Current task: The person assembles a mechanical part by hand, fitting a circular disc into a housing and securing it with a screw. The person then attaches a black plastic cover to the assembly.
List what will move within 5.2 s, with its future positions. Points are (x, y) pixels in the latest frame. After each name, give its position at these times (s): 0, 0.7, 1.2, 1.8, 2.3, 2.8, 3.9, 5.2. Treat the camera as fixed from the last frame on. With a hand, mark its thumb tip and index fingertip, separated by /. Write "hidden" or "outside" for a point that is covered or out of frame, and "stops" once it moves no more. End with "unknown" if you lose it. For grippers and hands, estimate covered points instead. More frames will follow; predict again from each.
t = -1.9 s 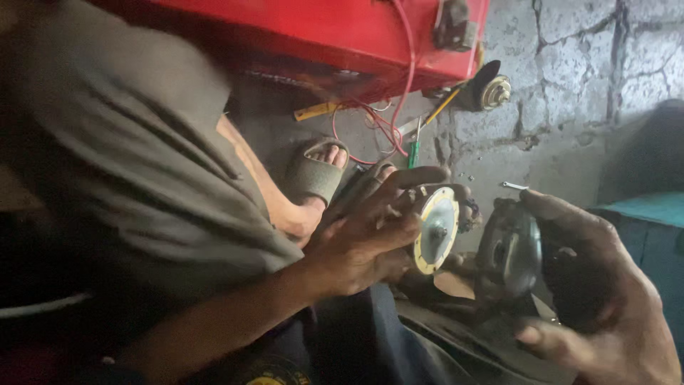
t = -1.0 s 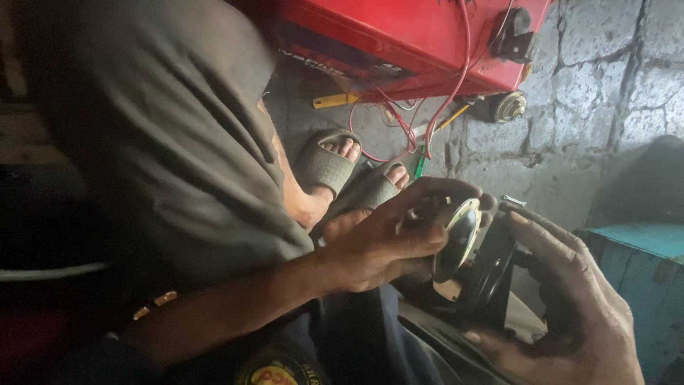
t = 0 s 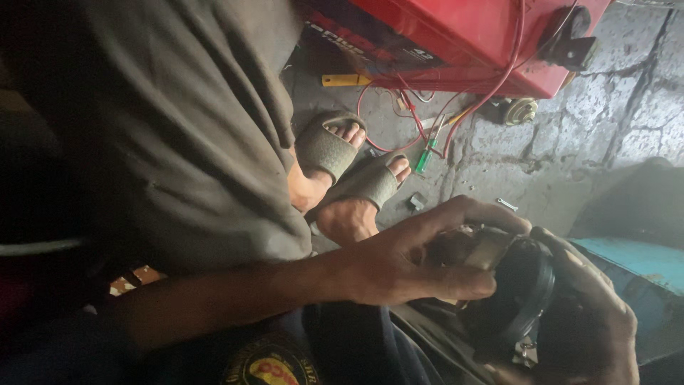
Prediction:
round metal horn body with yellow-rimmed disc: (476, 257) (479, 264) (480, 258) (484, 254) (481, 247) (478, 246) (472, 245) (458, 247)
black plastic horn cover: (518, 291) (511, 292) (508, 296) (508, 295) (503, 297) (498, 291) (490, 284) (485, 273)
left hand: (481, 292)/(511, 231) (487, 301)/(512, 236) (481, 290)/(515, 232) (472, 275)/(505, 228) (473, 266)/(502, 223) (471, 264)/(502, 222) (465, 263)/(496, 222) (462, 249)/(489, 212)
right hand: (494, 332)/(547, 243) (478, 338)/(554, 248) (465, 326)/(550, 252) (464, 330)/(549, 257) (457, 325)/(532, 253) (450, 314)/(530, 243) (445, 321)/(520, 233) (445, 319)/(505, 258)

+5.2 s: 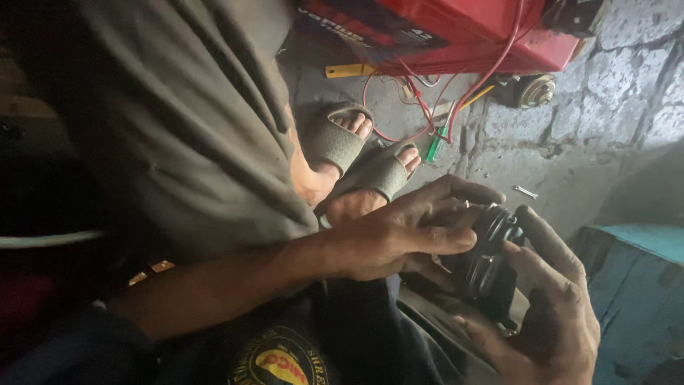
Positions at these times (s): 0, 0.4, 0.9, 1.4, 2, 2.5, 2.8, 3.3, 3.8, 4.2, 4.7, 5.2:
round metal horn body with yellow-rimmed disc: (466, 233) (465, 235) (473, 258) (472, 252) (455, 233) (446, 272) (471, 304) (455, 309) (463, 308) (453, 303) (461, 305) (463, 300)
black plastic horn cover: (494, 259) (496, 257) (533, 301) (527, 315) (411, 353) outside (377, 370) stops
left hand: (468, 234)/(498, 198) (465, 234)/(494, 198) (456, 238)/(491, 214) (454, 226)/(492, 208) (436, 199)/(473, 190) (456, 235)/(477, 241) (467, 272)/(497, 265) (447, 283)/(466, 272) (445, 277)/(465, 265) (438, 275)/(459, 250) (445, 289)/(471, 249) (447, 282)/(472, 241)
right hand: (453, 307)/(514, 242) (448, 300)/(513, 249) (506, 348)/(569, 297) (501, 348)/(557, 307) (391, 365)/(397, 344) outside/(385, 380) outside outside/(450, 321) (416, 376)/(454, 303) (402, 334)/(490, 289) (407, 329)/(507, 289) (416, 319)/(512, 278)

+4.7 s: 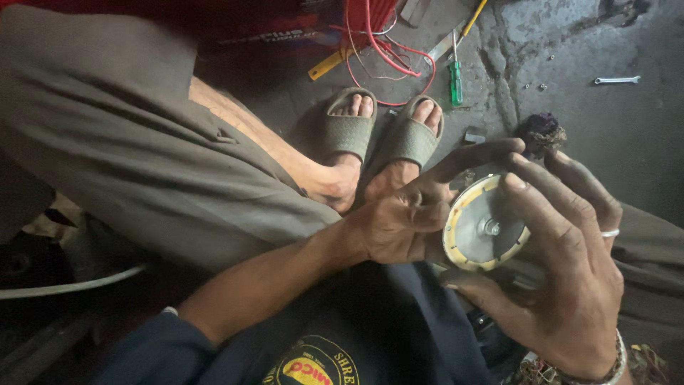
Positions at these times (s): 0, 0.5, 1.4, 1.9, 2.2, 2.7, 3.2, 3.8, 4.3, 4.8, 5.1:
left hand: (448, 215)/(495, 155) (447, 206)/(492, 145) (436, 224)/(495, 150) (442, 221)/(493, 154) (439, 219)/(495, 153) (435, 210)/(490, 167) (444, 210)/(489, 178) (440, 190)/(480, 170) (439, 184)/(479, 164) (442, 189)/(480, 162) (443, 190)/(479, 163)
right hand: (441, 275)/(519, 179) (440, 261)/(516, 163) (522, 192)/(545, 171) (523, 189)/(547, 171) (519, 191)/(539, 169) (514, 196)/(535, 165) (508, 191)/(550, 150) (470, 245)/(555, 145) (435, 273)/(522, 164) (424, 253)/(522, 159) (419, 239)/(534, 155)

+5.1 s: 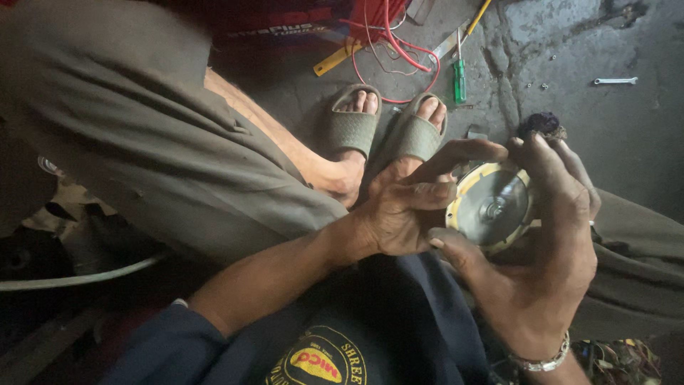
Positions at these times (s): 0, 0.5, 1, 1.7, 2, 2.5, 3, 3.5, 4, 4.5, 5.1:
round metal horn body with yellow-rimmed disc: (491, 207) (489, 197) (489, 195) (490, 197) (489, 197) (489, 197) (490, 194) (491, 192) stops
left hand: (447, 187)/(482, 161) (441, 172)/(481, 152) (440, 180)/(478, 150) (441, 180)/(477, 159) (443, 178)/(477, 157) (442, 174)/(480, 158) (443, 179)/(480, 153) (441, 169)/(480, 151) stops
right hand: (424, 233)/(538, 151) (487, 261)/(517, 237) (464, 248)/(495, 232) (466, 245)/(480, 238) (466, 246)/(477, 237) (467, 244)/(478, 239) (469, 244)/(483, 234) (467, 239)/(484, 232) (464, 237)/(483, 231) (463, 239)/(481, 231) (456, 238)/(470, 231)

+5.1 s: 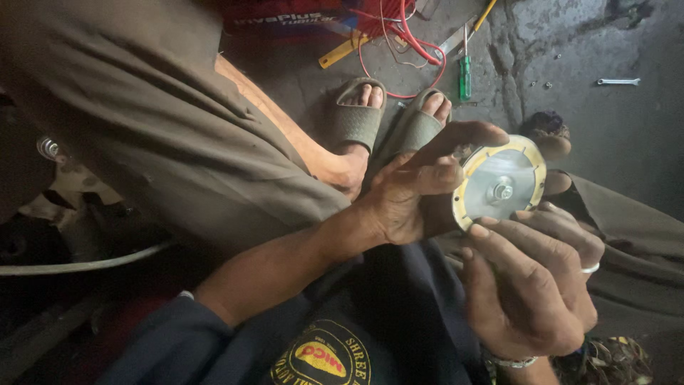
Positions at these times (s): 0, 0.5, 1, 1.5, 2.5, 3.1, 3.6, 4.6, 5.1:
left hand: (452, 171)/(486, 150) (449, 172)/(496, 134) (450, 169)/(489, 142) (451, 165)/(494, 142) (457, 170)/(500, 142) (458, 175)/(504, 142) (458, 172)/(504, 138) (460, 167)/(498, 140) (457, 163)/(497, 140)
right hand: (464, 237)/(480, 231) (456, 233)/(470, 231) (460, 230)/(475, 229) (463, 235)/(475, 231) (503, 210)/(535, 205) (516, 200)/(553, 199) (510, 208)/(539, 218) (502, 212)/(526, 218) (459, 237)/(476, 236)

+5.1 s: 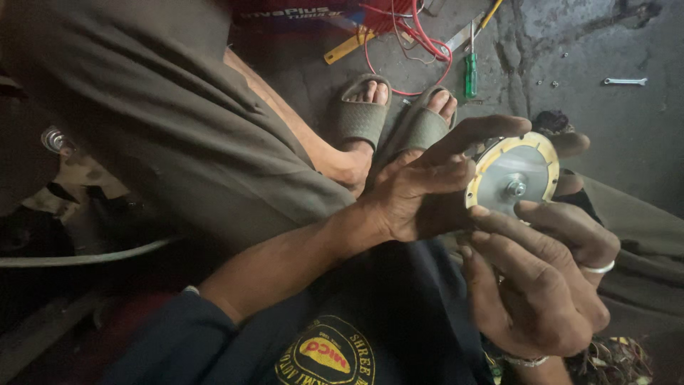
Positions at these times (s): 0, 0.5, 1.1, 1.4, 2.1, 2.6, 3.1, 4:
round metal horn body with yellow-rimmed disc: (512, 183) (514, 185) (510, 183) (514, 183) (503, 185) stops
left hand: (462, 163)/(502, 141) (463, 166)/(503, 141) (463, 167)/(503, 143) (464, 166)/(504, 144) (456, 170)/(491, 146) (451, 162)/(488, 146) stops
right hand: (464, 238)/(482, 236) (463, 236)/(481, 234) (463, 229)/(479, 228) (468, 229)/(480, 228) (557, 259)/(578, 258) (515, 275)/(557, 264) (493, 246)/(528, 245) (488, 245)/(523, 248)

